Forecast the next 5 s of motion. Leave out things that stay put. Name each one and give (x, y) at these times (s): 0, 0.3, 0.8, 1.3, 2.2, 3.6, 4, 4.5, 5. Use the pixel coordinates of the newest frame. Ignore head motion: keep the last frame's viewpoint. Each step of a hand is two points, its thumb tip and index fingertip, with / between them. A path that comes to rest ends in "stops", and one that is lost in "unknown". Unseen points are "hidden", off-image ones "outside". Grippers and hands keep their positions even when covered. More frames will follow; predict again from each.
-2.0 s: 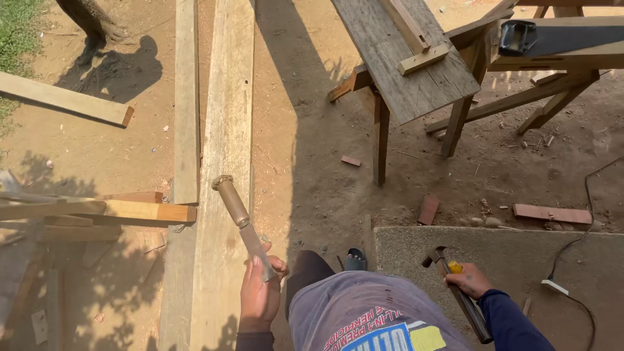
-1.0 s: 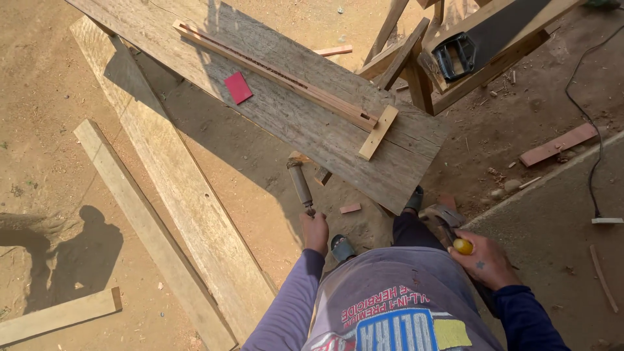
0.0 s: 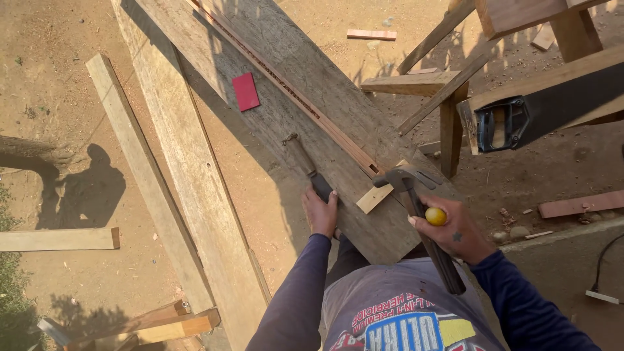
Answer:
wide chisel with brown handle: (312, 173) (296, 183) stops
claw hammer: (423, 220) (389, 192) (316, 236) (345, 262) (349, 262) (349, 264) (349, 264) (348, 264) (342, 262)
narrow chisel with yellow handle: (434, 216) (407, 183) (366, 137) (348, 133) (339, 144) stops
left hand: (333, 193)/(307, 185) (369, 204)/(361, 191) (336, 240)/(330, 244) (356, 286)/(350, 289) stops
right hand: (411, 222)/(413, 204) (380, 191)/(378, 180) (355, 136)/(356, 128) (334, 122)/(338, 119) (320, 138)/(330, 140) (319, 141)/(329, 142) (319, 142)/(330, 143) (319, 141)/(329, 143) (319, 152)/(329, 149)

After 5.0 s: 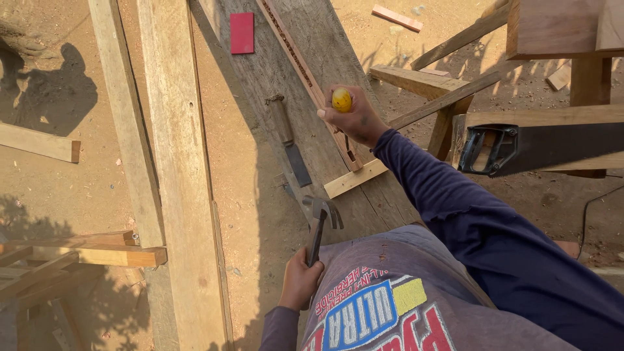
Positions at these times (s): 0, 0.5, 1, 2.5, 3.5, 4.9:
claw hammer: (316, 235) (283, 143) (295, 129) (293, 116) (288, 112) (269, 115)
narrow chisel with yellow handle: (343, 114) (335, 114) hidden (328, 108) (340, 138) (342, 109)
left hand: (320, 263)/(315, 260) (281, 180)/(268, 178) (285, 160)/(272, 159) (286, 144)/(274, 144) (285, 148)/(273, 145) (257, 143)/(245, 139)
right hand: (322, 115)/(334, 114) (312, 112)/(327, 117) (312, 118)/(318, 111) (311, 111)/(321, 114) (311, 106)/(322, 111) (314, 108)/(330, 115)

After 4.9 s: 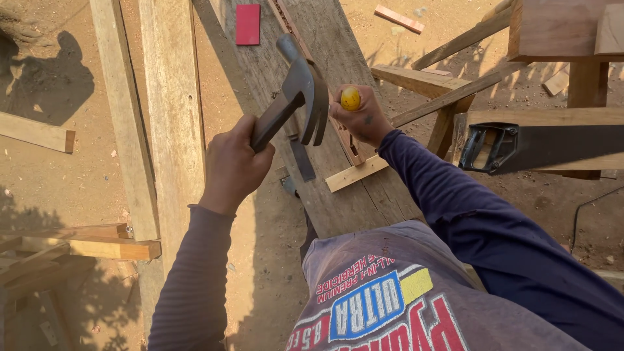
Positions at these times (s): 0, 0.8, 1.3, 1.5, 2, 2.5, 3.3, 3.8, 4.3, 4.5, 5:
claw hammer: (280, 112) (310, 112) (307, 124) (313, 128) (313, 130) (300, 164) (317, 218) stops
narrow chisel with yellow handle: (350, 109) (351, 141) (374, 144) (381, 149) (390, 141) (371, 122) (359, 120) (342, 109) stops
left hand: (266, 139)/(255, 135) (296, 138)/(285, 131) (296, 143)/(288, 140) (298, 143)/(296, 142) (298, 144)/(296, 146) (306, 183)/(296, 181) (319, 242)/(311, 241) stops
right hand: (323, 107)/(339, 114) (332, 110)/(344, 98) (352, 151)/(366, 152) (362, 157)/(374, 157) (367, 148)/(379, 153) (354, 118)/(364, 126) (340, 117)/(353, 123) (315, 101)/(334, 110) stops

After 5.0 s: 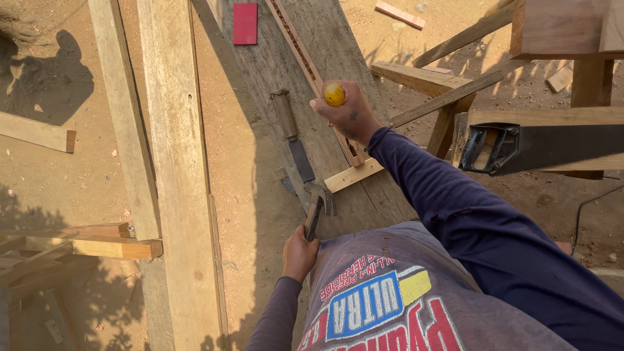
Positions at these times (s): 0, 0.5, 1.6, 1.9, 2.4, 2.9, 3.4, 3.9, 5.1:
claw hammer: (313, 216) (305, 209) (301, 123) (302, 118) (294, 136) (308, 126) stops
narrow chisel with yellow handle: (338, 108) (341, 112) (334, 112) (335, 112) (374, 153) (355, 119) (341, 104) stops
left hand: (316, 239)/(308, 238) (311, 230)/(304, 230) (289, 148)/(280, 141) (289, 145)/(281, 138) (286, 164)/(279, 159) (293, 143)/(290, 142) stops
right hand: (311, 102)/(328, 110) (316, 106)/(330, 114) (317, 116)/(329, 116) (322, 116)/(327, 101) (354, 159)/(365, 159) (335, 115)/(348, 121) (319, 100)/(331, 107) (319, 103)/(330, 109) (320, 105)/(332, 111)

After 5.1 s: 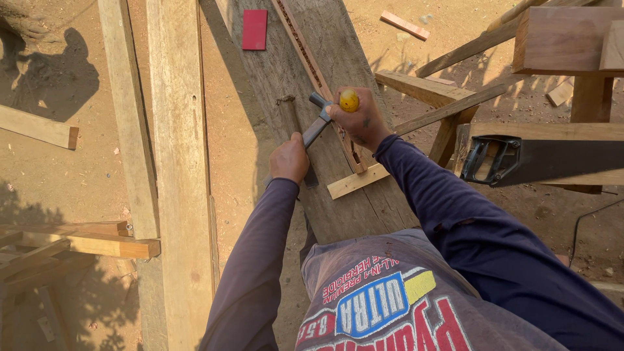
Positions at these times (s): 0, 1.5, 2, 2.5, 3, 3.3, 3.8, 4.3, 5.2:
claw hammer: (313, 131) (313, 100) (301, 98) (318, 130) (318, 131) (318, 130) (318, 131) (318, 131) (288, 97)
narrow chisel with yellow handle: (350, 113) (349, 108) (355, 118) (379, 151) (373, 137) (393, 131) (370, 125) (370, 125) (355, 121)
left hand: (298, 148)/(296, 146) (293, 126)/(289, 114) (297, 130)/(292, 124) (302, 145)/(300, 145) (302, 147)/(300, 146) (302, 147)/(300, 147) (303, 148)/(301, 147) (304, 148)/(302, 147) (285, 132)/(278, 126)
right hand: (329, 109)/(341, 115) (331, 110)/(337, 115) (337, 117)/(345, 121) (360, 157)/(375, 155) (353, 141)/(368, 143) (378, 128)/(388, 135) (351, 120)/(362, 127) (350, 119)/(361, 126) (334, 118)/(347, 124)

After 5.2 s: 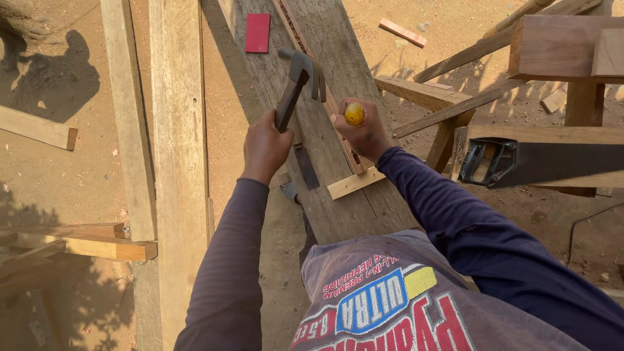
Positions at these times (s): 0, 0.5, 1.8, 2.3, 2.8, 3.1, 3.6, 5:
claw hammer: (290, 98) (313, 122) (308, 139) (308, 140) (308, 141) (308, 139) (317, 124) (319, 117)
narrow chisel with yellow handle: (355, 122) (347, 120) (366, 114) (366, 115) (364, 116) (362, 118) (349, 121) (352, 114)
left hand: (286, 132)/(278, 126) (299, 149)/(291, 137) (299, 164)/(290, 157) (297, 165)/(290, 159) (297, 166)/(292, 161) (298, 166)/(291, 160) (301, 150)/(293, 142) (304, 143)/(295, 137)
right hand: (334, 119)/(347, 125) (331, 120)/(341, 125) (350, 104)/(358, 113) (348, 106)/(356, 115) (346, 107)/(354, 116) (341, 109)/(352, 118) (332, 123)/(340, 124) (336, 116)/(344, 113)

